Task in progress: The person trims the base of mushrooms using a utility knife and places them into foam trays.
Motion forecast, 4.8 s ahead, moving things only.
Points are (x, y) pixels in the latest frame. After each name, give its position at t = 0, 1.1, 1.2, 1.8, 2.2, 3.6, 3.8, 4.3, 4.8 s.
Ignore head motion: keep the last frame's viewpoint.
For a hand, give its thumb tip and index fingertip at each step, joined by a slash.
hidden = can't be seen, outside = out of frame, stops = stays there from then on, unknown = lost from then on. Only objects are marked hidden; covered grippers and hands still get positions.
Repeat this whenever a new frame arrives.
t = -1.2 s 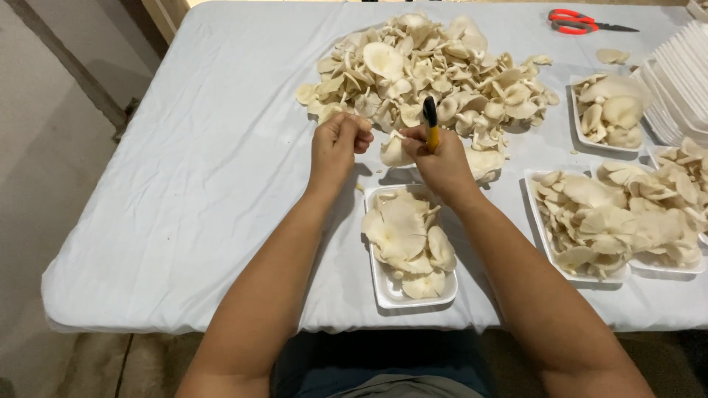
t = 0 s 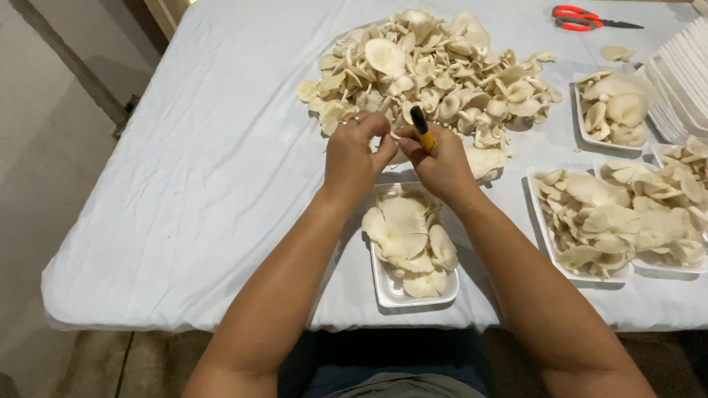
yellow and black utility knife: (425, 135) (430, 131) (426, 136) (425, 136) (438, 124) (427, 133) (423, 137) (428, 133) (444, 122)
left hand: (392, 137)/(387, 137) (393, 138)/(392, 137) (392, 136)/(390, 136) (388, 136)/(383, 137) (354, 118)/(348, 130) (395, 134)/(393, 134) (395, 135)/(392, 136) (377, 128)/(374, 129) (377, 130)/(370, 117)
right hand: (401, 141)/(395, 137) (401, 148)/(399, 139) (400, 147)/(401, 137) (400, 149)/(400, 140) (406, 140)/(404, 132) (401, 146)/(400, 141) (402, 147)/(401, 143) (401, 148)/(396, 143) (413, 134)/(412, 127)

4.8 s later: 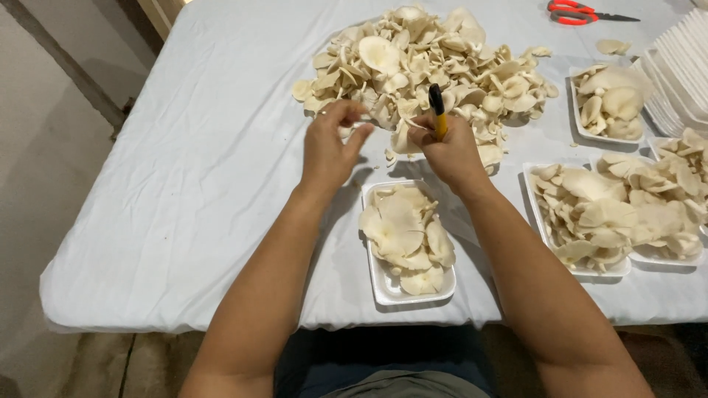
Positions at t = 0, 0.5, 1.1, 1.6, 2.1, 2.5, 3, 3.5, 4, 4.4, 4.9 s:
yellow and black utility knife: (440, 118) (437, 121) (436, 119) (441, 117) (442, 116) (436, 119) (427, 127) (413, 138) (416, 136) (460, 117) (433, 240)
cream oyster mushroom: (404, 138) (400, 141) (398, 142) (401, 141) (402, 143) (399, 145) (394, 145) (385, 150) (390, 150) (406, 127) (401, 261)
left hand: (373, 128)/(366, 115) (386, 131)/(388, 132) (386, 121)/(378, 109) (365, 116)/(378, 118) (384, 135)/(397, 129) (385, 144)/(384, 141) (373, 132)/(341, 75) (375, 132)/(386, 120) (397, 146)/(395, 118) (384, 122)/(387, 113) (361, 112)/(368, 114)
right hand: (409, 131)/(408, 125) (406, 133)/(406, 126) (402, 135)/(403, 129) (404, 133)/(406, 130) (406, 135)/(406, 129) (401, 137)/(402, 130) (404, 145)/(403, 132) (396, 151)/(394, 139) (396, 150)/(395, 139) (413, 133)/(419, 122) (420, 263)/(403, 246)

